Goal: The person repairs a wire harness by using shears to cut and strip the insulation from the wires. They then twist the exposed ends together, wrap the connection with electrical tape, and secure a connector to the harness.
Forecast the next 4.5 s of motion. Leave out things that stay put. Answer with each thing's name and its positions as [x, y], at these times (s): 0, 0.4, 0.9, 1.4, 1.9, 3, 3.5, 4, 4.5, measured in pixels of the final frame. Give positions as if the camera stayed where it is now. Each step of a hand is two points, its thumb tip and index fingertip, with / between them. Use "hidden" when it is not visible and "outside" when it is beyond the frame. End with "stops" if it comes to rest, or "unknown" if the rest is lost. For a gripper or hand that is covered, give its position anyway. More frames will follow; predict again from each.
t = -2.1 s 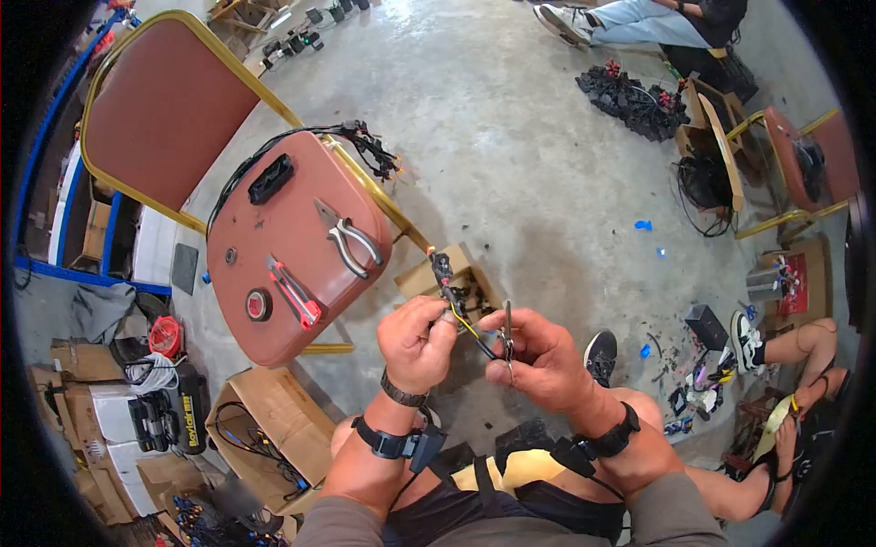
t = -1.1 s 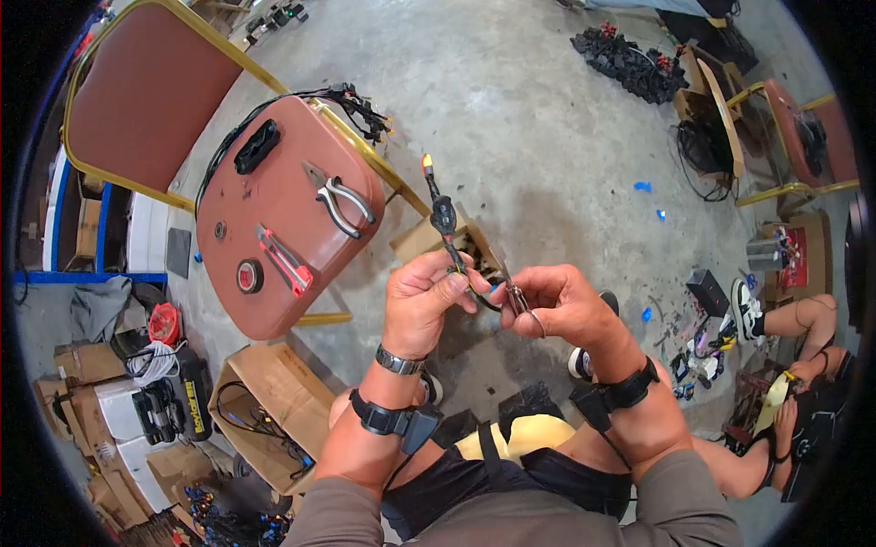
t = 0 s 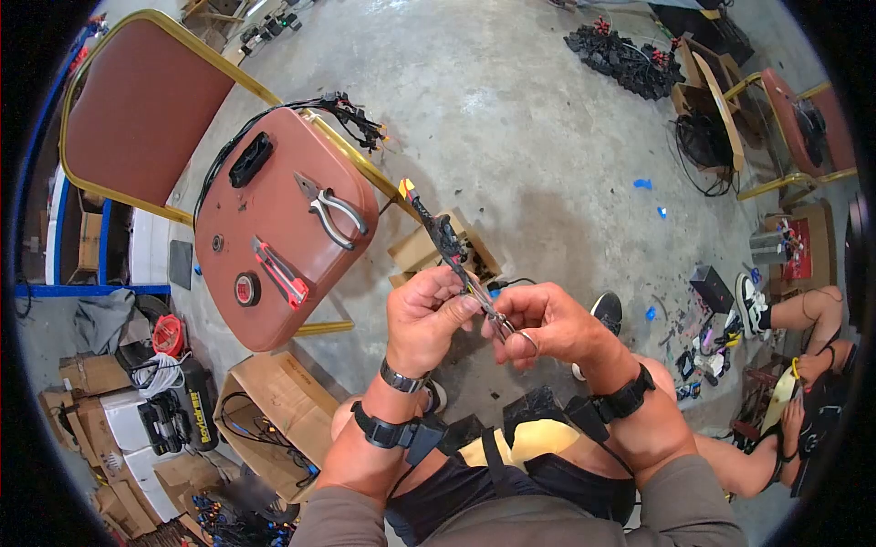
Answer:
small silver scissors: [493, 316] [496, 320] [502, 326] [504, 322] [521, 287] [504, 285] [491, 301] [491, 312] [509, 285]
black cable with yellow wire and connectors: [463, 273] [461, 276] [461, 277] [463, 284] [437, 278] [463, 294] [463, 295] [470, 303] [467, 282]
left hand: [475, 297]/[471, 282] [485, 310]/[479, 288] [486, 310]/[482, 295] [474, 307]/[474, 287] [446, 289]/[448, 271] [445, 288]/[460, 288] [445, 285]/[456, 290] [455, 290]/[465, 291] [448, 283]/[462, 280]
right hand: [506, 348]/[490, 331] [506, 356]/[490, 333] [508, 358]/[497, 343] [508, 348]/[508, 337] [513, 317]/[513, 290] [500, 317]/[495, 303] [498, 325]/[501, 305] [496, 337]/[497, 317] [503, 312]/[498, 299]

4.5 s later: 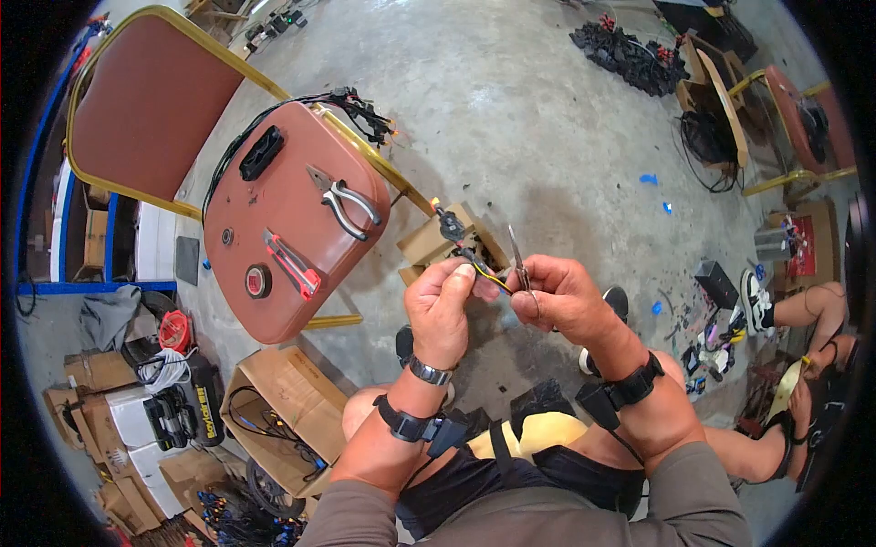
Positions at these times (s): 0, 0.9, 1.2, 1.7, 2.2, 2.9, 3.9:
small silver scissors: [521, 273] [516, 280] [522, 296] [546, 273] [513, 293] stops
black cable with yellow wire and connectors: [480, 271] [484, 279] [487, 291] [496, 274] [484, 282] [479, 272] [489, 267]
right hand: [516, 300]/[511, 287] [511, 310]/[503, 298] [515, 326]/[505, 311] [542, 292]/[529, 289] [509, 316]/[506, 308] [495, 316]/[489, 311] [503, 316]/[511, 308]

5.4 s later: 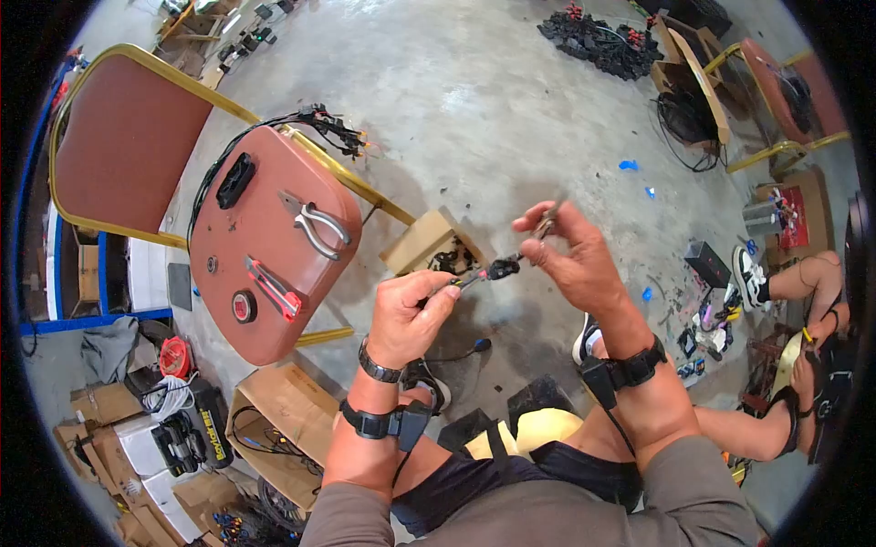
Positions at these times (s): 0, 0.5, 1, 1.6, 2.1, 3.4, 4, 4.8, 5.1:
small silver scissors: [546, 222] [520, 251] [490, 284] [476, 321] [478, 320] [491, 323] [484, 335] [489, 342] [495, 338]
black cable with yellow wire and connectors: [465, 279] [462, 249] [446, 268] [435, 269] [436, 268] [446, 270] [435, 285] [442, 292] [445, 288]
left hand: [453, 286]/[450, 281] [438, 281]/[426, 270] [472, 304]/[476, 284] [460, 317]/[464, 288] [467, 317]/[465, 293] [466, 325]/[469, 301] [455, 324]/[465, 306] [467, 337]/[471, 318] [467, 342]/[470, 320]
right hand: [526, 243]/[531, 218] [502, 270]/[502, 253] [490, 305]/[492, 274] [487, 352]/[479, 338] [484, 346]/[474, 332] [501, 347]/[494, 344] [491, 360]/[482, 347] [498, 368]/[487, 359] [505, 364]/[500, 360]

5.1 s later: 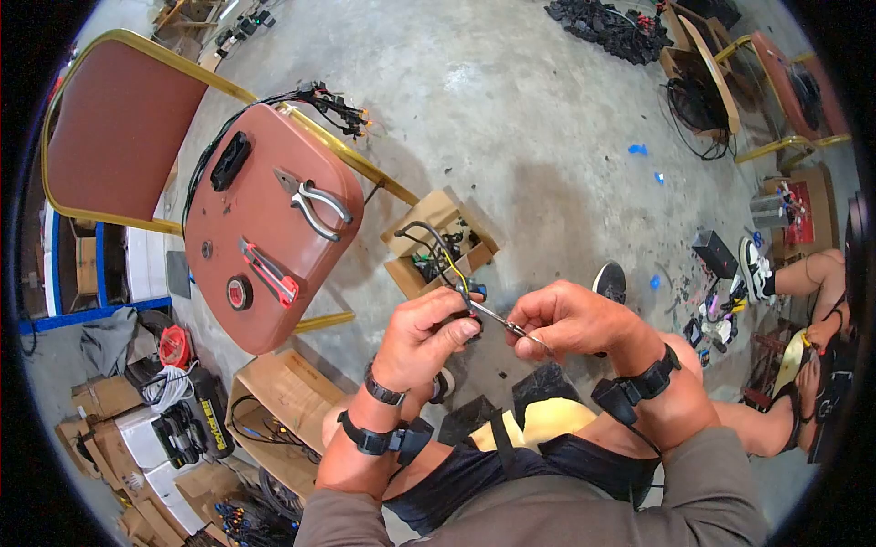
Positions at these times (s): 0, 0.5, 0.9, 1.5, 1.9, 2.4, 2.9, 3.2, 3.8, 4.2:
small silver scissors: [509, 325] [497, 324] [495, 325] [499, 325] [500, 327] [499, 324] [494, 324] [494, 325] [529, 258] [486, 285]
black cable with yellow wire and connectors: [454, 271] [447, 270] [445, 261] [454, 268] [455, 275] [445, 270] [445, 264] [448, 266] [445, 270] [429, 269]
left hand: [478, 330]/[482, 306] [470, 317]/[474, 302] [470, 317]/[475, 292] [480, 323]/[485, 300] [481, 328]/[481, 305] [475, 327]/[476, 301] [473, 321]/[478, 295] [475, 323]/[481, 304] [468, 311]/[474, 295] [451, 299]/[454, 280]
right hand: [519, 354]/[514, 349] [506, 351]/[494, 344] [504, 350]/[495, 352] [506, 354]/[497, 351] [507, 359]/[501, 350] [508, 351]/[504, 349] [499, 354]/[491, 337] [500, 355]/[492, 338] [522, 286]/[521, 265] [486, 315]/[475, 270]

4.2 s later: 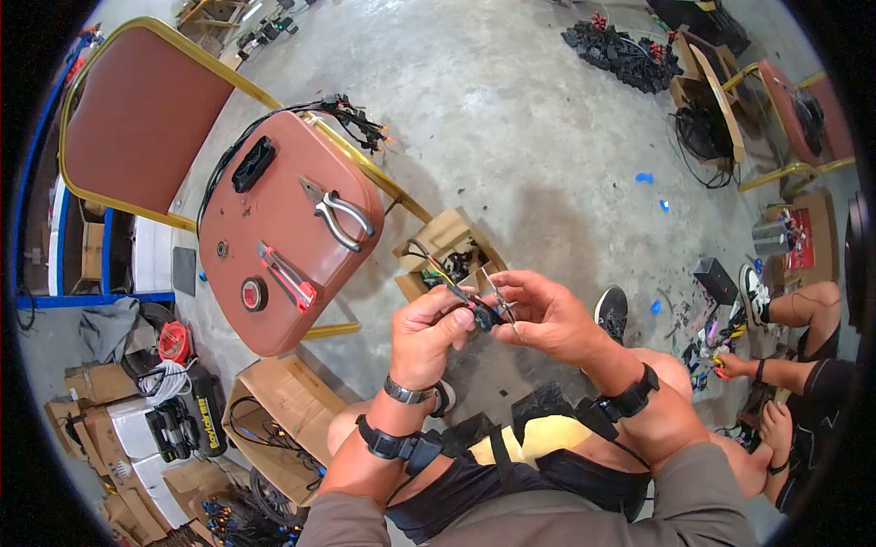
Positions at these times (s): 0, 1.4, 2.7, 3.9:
small silver scissors: [501, 301] [506, 318] [499, 325] [495, 312]
left hand: [468, 312]/[471, 295] [460, 308]/[467, 312] [463, 320]/[471, 327] [437, 308]/[447, 308]
right hand: [500, 329]/[492, 287] [502, 344]/[492, 302] [509, 356]/[496, 319] [485, 337]/[480, 303]

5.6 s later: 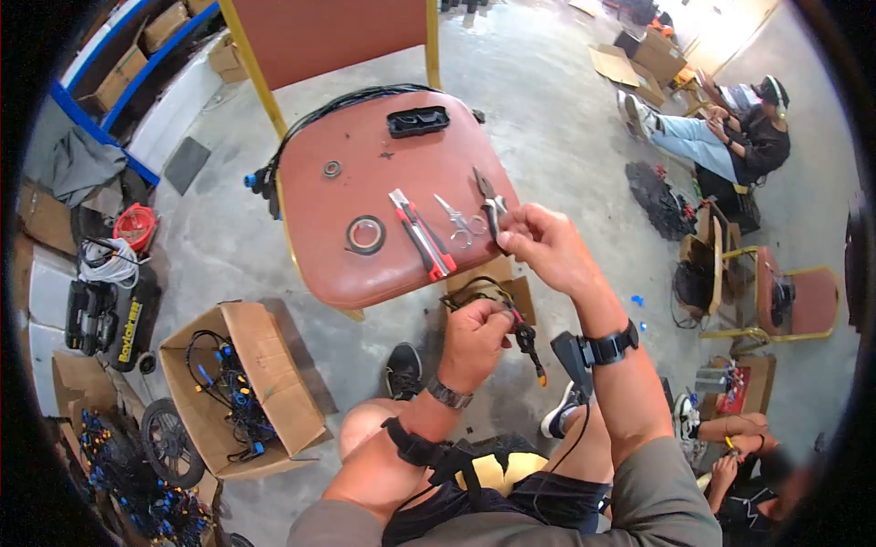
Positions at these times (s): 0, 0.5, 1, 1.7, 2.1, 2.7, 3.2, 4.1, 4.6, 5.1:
black cable with yellow wire and connectors: [512, 310] [575, 343] [602, 350] [602, 350] [603, 354] [571, 360] [579, 358] [574, 362] [585, 375] [580, 366]
left hand: [506, 314]/[515, 319] [564, 362]/[563, 359] [600, 384]/[599, 366] [573, 375]/[582, 352] [575, 373]/[585, 346] [580, 356]/[580, 353] [583, 353]/[586, 348] [578, 370]/[585, 365] [588, 384]/[594, 377] [579, 369]/[586, 371]
right hand: [504, 241]/[509, 227] [577, 366]/[576, 373] [601, 366]/[595, 374] [602, 359]/[600, 359] [596, 365]/[596, 369] [579, 387]/[574, 389] [580, 385]/[585, 395] [583, 386]/[584, 399] [595, 390]/[598, 403] [573, 397]/[568, 410]

